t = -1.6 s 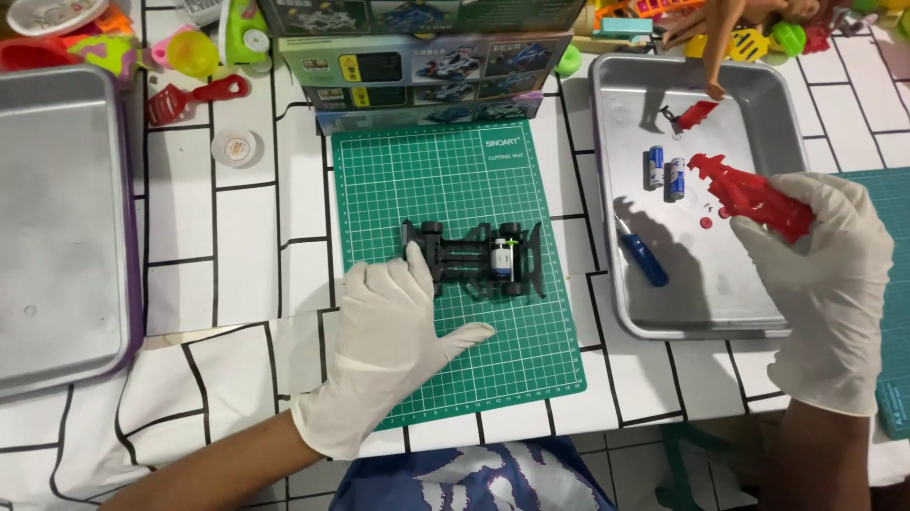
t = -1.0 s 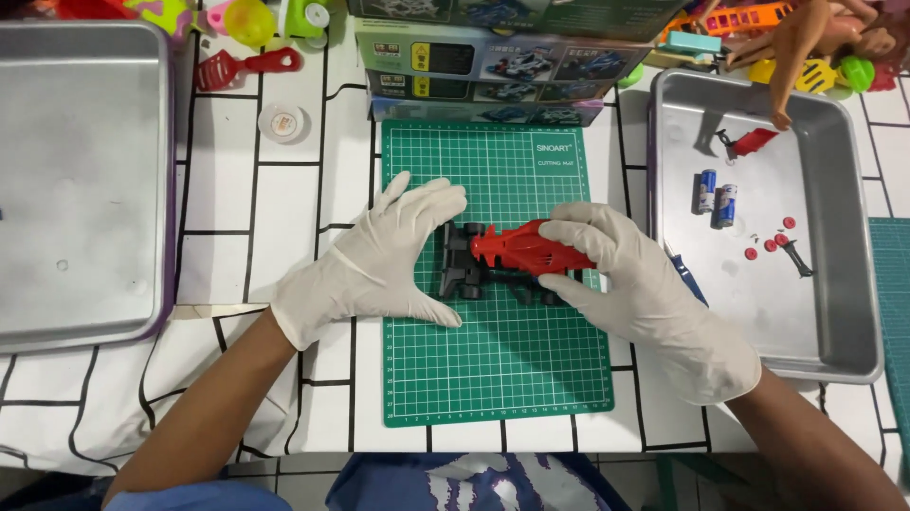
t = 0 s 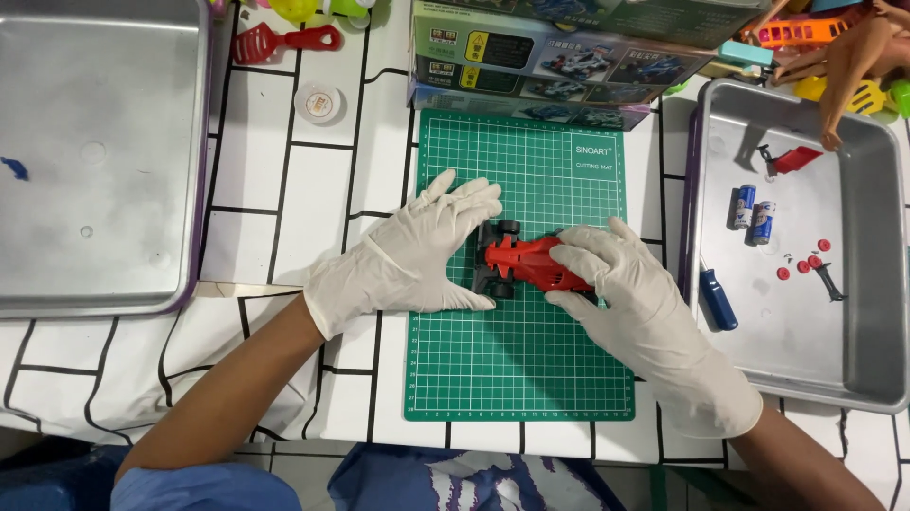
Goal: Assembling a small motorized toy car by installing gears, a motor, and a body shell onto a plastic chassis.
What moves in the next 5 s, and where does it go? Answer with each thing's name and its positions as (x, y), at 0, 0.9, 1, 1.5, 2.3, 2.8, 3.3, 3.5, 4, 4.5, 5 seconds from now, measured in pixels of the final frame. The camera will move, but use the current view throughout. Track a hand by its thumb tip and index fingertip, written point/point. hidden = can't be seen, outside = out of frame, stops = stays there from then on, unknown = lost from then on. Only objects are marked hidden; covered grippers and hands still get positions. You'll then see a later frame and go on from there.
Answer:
red car body shell: (539, 263) (548, 253) (550, 251) (567, 299) (547, 313) (532, 237) (518, 271) (509, 285) (513, 268) (513, 260) (525, 263)
black car chassis with motor: (519, 265) (571, 252) (577, 251) (613, 290) (601, 300) (557, 238) (533, 286) (521, 301) (524, 278) (518, 266) (527, 266)
red rear wing: (796, 159) (796, 159) (796, 159) (796, 159) (796, 159) (796, 159) (829, 191) (832, 196) (590, 305) (588, 299) (585, 278)
left hand: (494, 314)/(503, 204) (519, 288)/(533, 223) (526, 286)/(537, 214) (569, 315)/(583, 253) (562, 306)/(573, 258) (536, 254)/(516, 243) (541, 284)/(501, 286) (522, 297)/(475, 293) (534, 307)/(514, 199) (504, 301)/(529, 209) (531, 298)/(542, 221)
right hand: (553, 297)/(551, 252) (581, 262)/(606, 243) (584, 257)/(616, 243) (565, 316)/(613, 264) (574, 324)/(584, 278) (773, 217)/(763, 201) (825, 197)/(840, 218) (822, 213)/(814, 189) (625, 306)/(580, 289) (581, 318)/(578, 276) (580, 306)/(587, 244)

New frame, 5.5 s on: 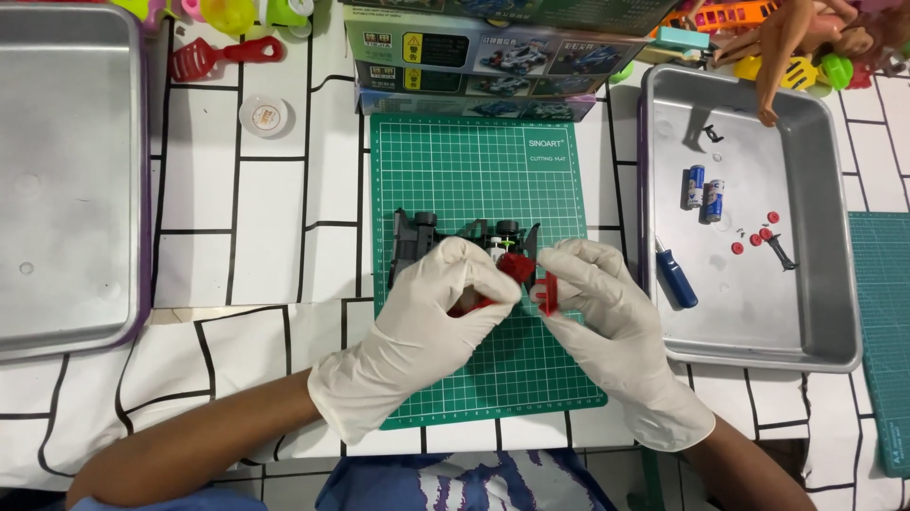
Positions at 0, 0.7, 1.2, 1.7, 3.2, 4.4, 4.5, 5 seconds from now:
red car body shell: (500, 278) (506, 311) (514, 350) (513, 350) (504, 373) (492, 317) (475, 288) (509, 352)
red rear wing: (547, 294) (537, 332) (536, 372) (536, 374) (528, 396) (535, 329) (525, 294) (559, 382)
left hand: (513, 302)/(516, 280) (501, 319)/(527, 300) (509, 355)/(529, 331) (502, 358)/(535, 333) (518, 373)/(482, 402) (513, 319)/(516, 309) (497, 298)/(503, 252) (532, 365)/(536, 251)
right hand: (544, 312)/(549, 256) (558, 322)/(545, 319) (544, 380)/(553, 349) (564, 391)/(562, 362) (543, 388)/(535, 341) (550, 369)/(560, 347) (572, 372)/(573, 375) (546, 399)/(535, 329)

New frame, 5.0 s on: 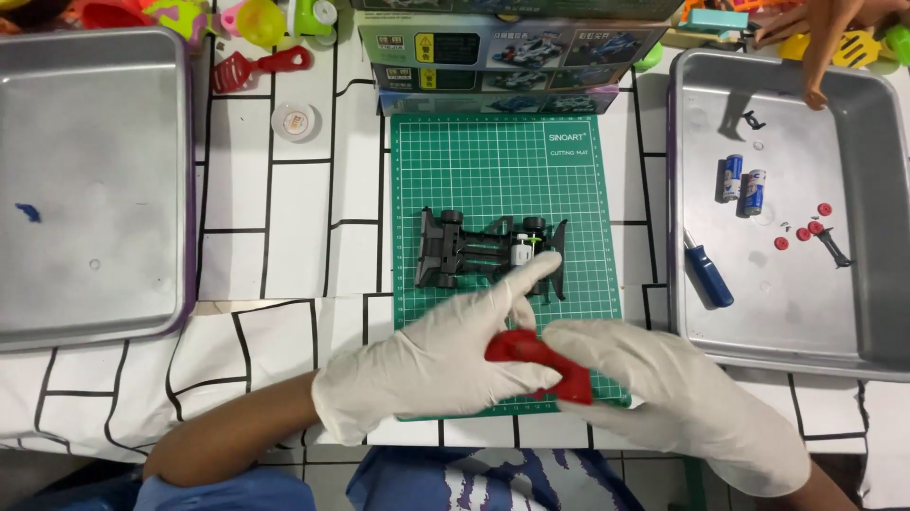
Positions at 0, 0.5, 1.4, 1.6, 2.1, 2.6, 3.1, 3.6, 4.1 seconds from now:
red car body shell: (526, 352) (362, 295) (489, 287) (501, 271) (505, 260) (502, 262) (503, 265) (556, 280) (526, 331)
black car chassis with motor: (489, 253) (489, 253) (489, 253) (489, 253) (486, 263) (484, 267) (496, 269) (572, 264) (543, 304)
red rear wing: (572, 383) (367, 321) (558, 300) (570, 283) (565, 256) (557, 250) (552, 260) (592, 316) (538, 346)
left hand: (545, 366)/(554, 251) (345, 163)/(397, 164) (458, 259)/(445, 234) (463, 233)/(456, 207) (452, 328)/(465, 214) (453, 331)/(467, 219) (461, 314)/(482, 249) (541, 342)/(532, 218) (540, 301)/(544, 267)
right hand: (566, 400)/(551, 330) (502, 341)/(491, 293) (547, 328)/(575, 248) (562, 309)/(581, 243) (568, 287)/(553, 252) (575, 289)/(544, 256) (565, 275)/(596, 228) (571, 317)/(614, 257) (554, 323)/(566, 289)

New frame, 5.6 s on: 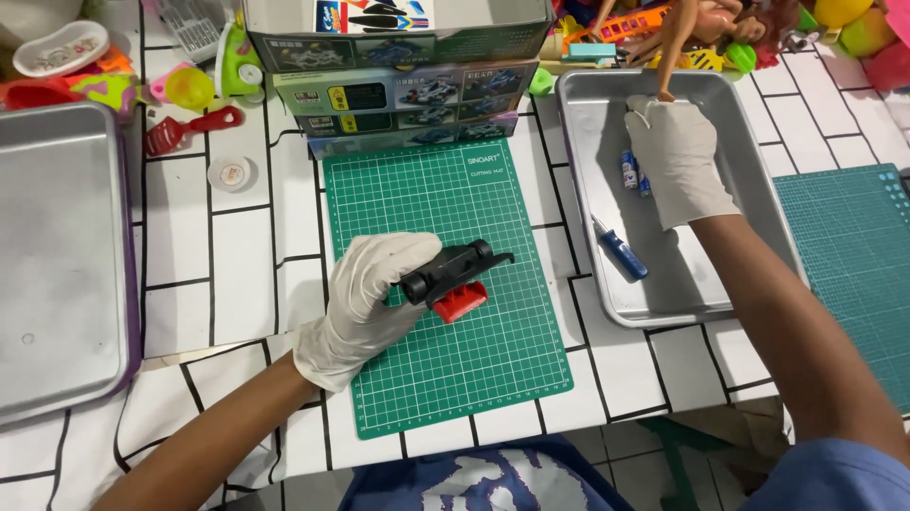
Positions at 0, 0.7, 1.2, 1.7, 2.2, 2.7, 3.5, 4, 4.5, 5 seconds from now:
red car body shell: (446, 295) (439, 274) (421, 270) (477, 256) (515, 305) stops
black car chassis with motor: (448, 270) (436, 253) (419, 249) (407, 249) (411, 247) (406, 247) (423, 247) (417, 244) (427, 245) (424, 253)
red rear wing: (461, 302) (452, 285) (428, 218) (519, 215) (527, 246) stops
black battery retainer bar: (715, 222) (715, 222) (715, 222) (715, 222) (712, 215) (709, 209) (404, 249) (408, 237) (422, 241) (422, 245)
left hand: (453, 280)/(442, 249) (438, 273)/(414, 233) (433, 240)/(411, 218) (357, 209)/(428, 209) (376, 203)/(434, 215) (365, 202)/(436, 208) (400, 245)/(396, 224) (423, 241)/(416, 211) (435, 249)/(427, 218) (362, 197)/(432, 199)
right hand: (630, 114)/(640, 108) (665, 138)/(653, 133) (499, 231)/(479, 187) (525, 241)/(524, 222) (688, 203)/(677, 183) (721, 220)/(715, 229) (428, 260)/(413, 248) (446, 253)/(436, 226) (439, 259)/(445, 248) (627, 250)/(642, 225)

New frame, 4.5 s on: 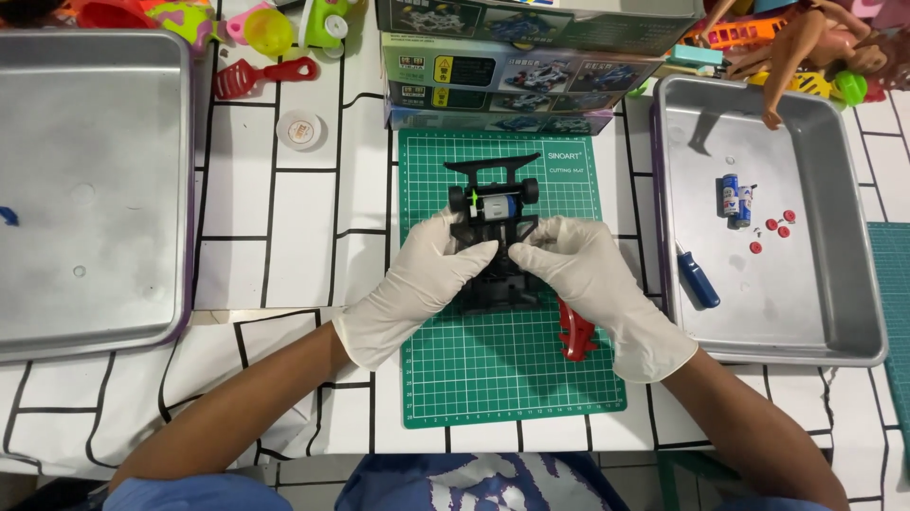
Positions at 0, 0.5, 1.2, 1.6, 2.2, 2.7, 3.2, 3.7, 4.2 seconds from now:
red car body shell: (576, 326) (576, 326) (599, 291) (530, 240) (493, 275) (477, 277) (483, 278) (480, 284) (492, 272)
black car chassis with motor: (496, 237) (502, 248) (483, 269) (485, 266) (479, 269) (479, 277) (478, 276) (478, 281) (495, 246)
red rear wing: (611, 257) (611, 257) (617, 243) (564, 182) (505, 226) (497, 226) (497, 230) (493, 237) (513, 278)
black battery retainer bar: (496, 233) (514, 238) (500, 265) (481, 265) hidden hidden hidden hidden hidden
left hand: (508, 243)/(499, 208) (451, 179)/(516, 190) (491, 214)/(496, 209) (481, 210)/(490, 212) (469, 207)/(484, 201) (467, 210)/(476, 205) (471, 211)/(483, 210) (466, 216)/(481, 213) (513, 284)/(481, 194)
right hand: (510, 254)/(514, 243) (712, 276)/(726, 251) (617, 266)/(624, 241) (559, 197)/(572, 161) (506, 244)/(508, 216) (499, 247)/(504, 224) (500, 246)/(504, 224) (489, 255)/(499, 225) (513, 277)/(516, 203)

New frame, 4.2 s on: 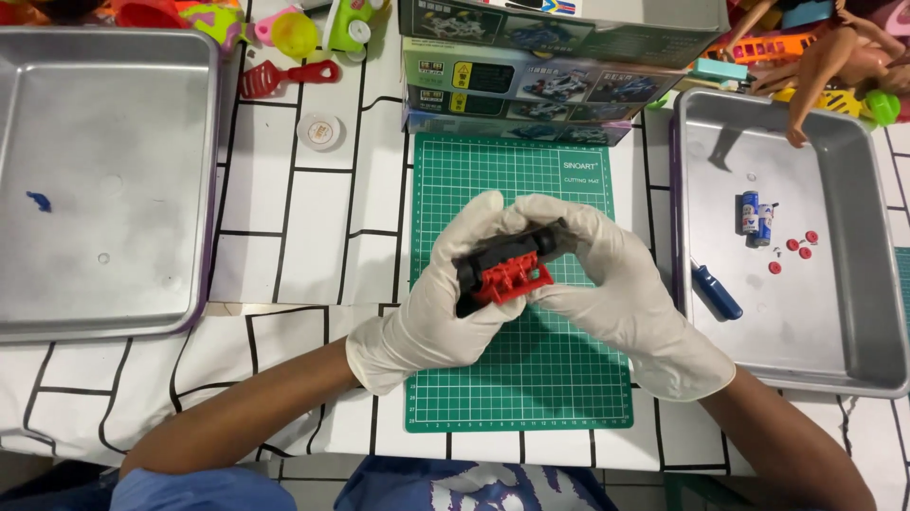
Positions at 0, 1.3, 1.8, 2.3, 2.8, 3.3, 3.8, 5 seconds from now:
red car body shell: (500, 278) (527, 277) (523, 273) (532, 291) (516, 301) (515, 299) (508, 299) (501, 328)
black car chassis with motor: (505, 253) (510, 255) (507, 251) (525, 268) (519, 268) (514, 267) (499, 272) (493, 293)
red rear wing: (520, 285) (511, 293) (504, 288) (529, 302) (516, 306) (525, 301) (521, 301) (508, 332)
small black body clip: (773, 207) hidden (784, 198) (687, 242) (532, 288) (536, 282) hidden hidden
left hand: (521, 292)/(493, 201) (496, 294)/(507, 236) (476, 253)/(516, 233) (521, 296)/(524, 243) (523, 300)/(514, 228) (525, 298)/(509, 223) (524, 300)/(508, 223) (484, 283)/(507, 246)
right hand: (521, 285)/(527, 211) (772, 212)/(762, 206) (812, 213)/(789, 211) (705, 249)/(699, 240) (546, 276)/(539, 288) (546, 284)/(541, 278) (527, 281)/(516, 236) (535, 312)/(508, 285)

